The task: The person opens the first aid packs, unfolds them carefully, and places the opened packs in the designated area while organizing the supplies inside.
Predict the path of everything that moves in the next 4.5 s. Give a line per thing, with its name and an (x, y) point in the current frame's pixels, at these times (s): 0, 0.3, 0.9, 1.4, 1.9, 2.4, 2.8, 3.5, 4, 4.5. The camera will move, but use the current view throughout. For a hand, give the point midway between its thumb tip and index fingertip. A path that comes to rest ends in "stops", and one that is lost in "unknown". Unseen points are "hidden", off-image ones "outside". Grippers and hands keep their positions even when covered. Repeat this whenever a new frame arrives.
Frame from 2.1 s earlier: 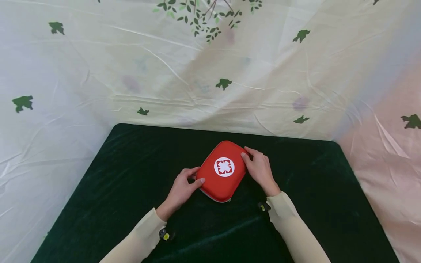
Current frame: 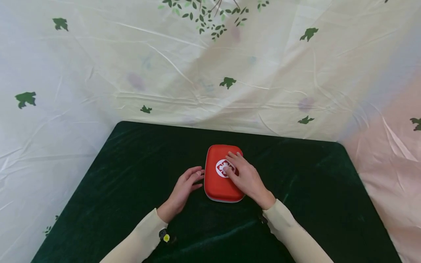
red zippered first aid case: (224, 173) (224, 173) (225, 173) (225, 172) (226, 171) (226, 171) (229, 171) (237, 172) (242, 172) (243, 173)
left hand: (201, 169) (200, 166) (201, 166) (201, 167) (207, 173) (207, 175) (207, 175) (207, 166) stops
right hand: (225, 163) (218, 176) (215, 185) (217, 185) (221, 184) (232, 180) (242, 177) (261, 184) (276, 172) (282, 174)

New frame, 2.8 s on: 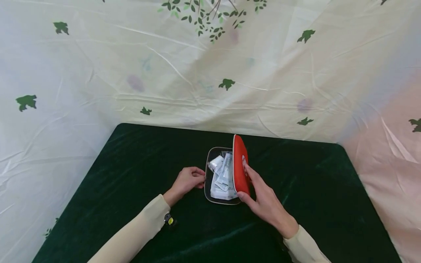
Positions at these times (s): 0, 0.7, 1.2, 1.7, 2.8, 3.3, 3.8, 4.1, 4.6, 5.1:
red zippered first aid case: (228, 172) (236, 173) (241, 173) (242, 174) (239, 175) stops
left hand: (206, 176) (206, 167) (206, 169) stops
right hand: (241, 178) (260, 185) (275, 172) (281, 175) (278, 184) (263, 174) (254, 174) (254, 173) (257, 173) (261, 166)

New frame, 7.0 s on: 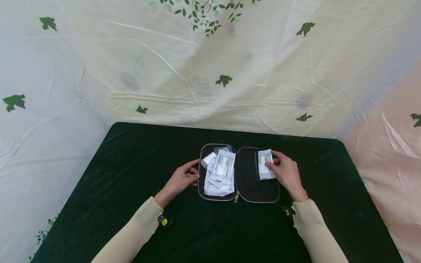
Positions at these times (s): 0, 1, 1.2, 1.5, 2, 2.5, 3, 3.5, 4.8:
long white sealed medical packet: (265, 164) (262, 165) (260, 166) (259, 166) (254, 166) (251, 165) (250, 165) (250, 165) (249, 159)
left hand: (201, 167) (201, 167) (201, 167) (200, 167) (200, 167) (201, 167) (201, 167) (199, 167) (222, 178)
right hand: (271, 157) (267, 158) (268, 158) (267, 158) (263, 158) (260, 158) (260, 158) (261, 156) (238, 163)

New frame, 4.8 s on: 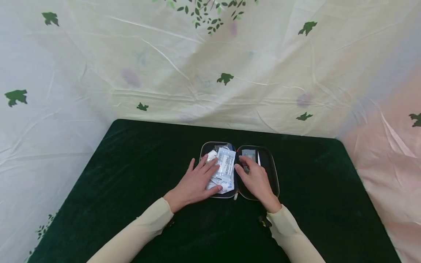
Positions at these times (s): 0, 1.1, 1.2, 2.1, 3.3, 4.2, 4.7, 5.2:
long white sealed medical packet: (225, 164) (228, 166) (229, 166) (247, 160) (271, 159) (266, 166) (265, 165) (261, 165)
left hand: (222, 176) (227, 182) (227, 181) (233, 176) unknown
right hand: (238, 161) (236, 161) (237, 160) (258, 155) (281, 153) (276, 161) (275, 160) (270, 160)

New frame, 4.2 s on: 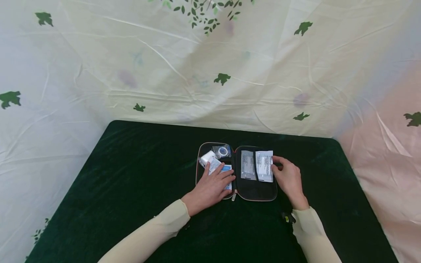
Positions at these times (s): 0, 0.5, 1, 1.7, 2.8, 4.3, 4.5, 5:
long white sealed medical packet: (264, 166) (263, 164) (259, 164) (254, 164) (248, 163) (246, 160) stops
right hand: (273, 161) (273, 160) (268, 160) (263, 160) (258, 158) (250, 161) (241, 164) (223, 171)

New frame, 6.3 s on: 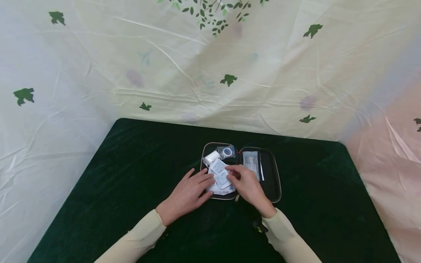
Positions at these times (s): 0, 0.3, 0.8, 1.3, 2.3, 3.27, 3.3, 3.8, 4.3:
small square wipe sachet: (223, 179) (228, 176) (240, 176) (254, 174) (272, 182) (271, 188) (270, 188) (264, 190) (258, 189)
left hand: (215, 188) (217, 184) (225, 183) (233, 183) (242, 193) unknown
right hand: (227, 173) (234, 170) (245, 170) (261, 169) (279, 176) (276, 182) (276, 183) (271, 186) (265, 184)

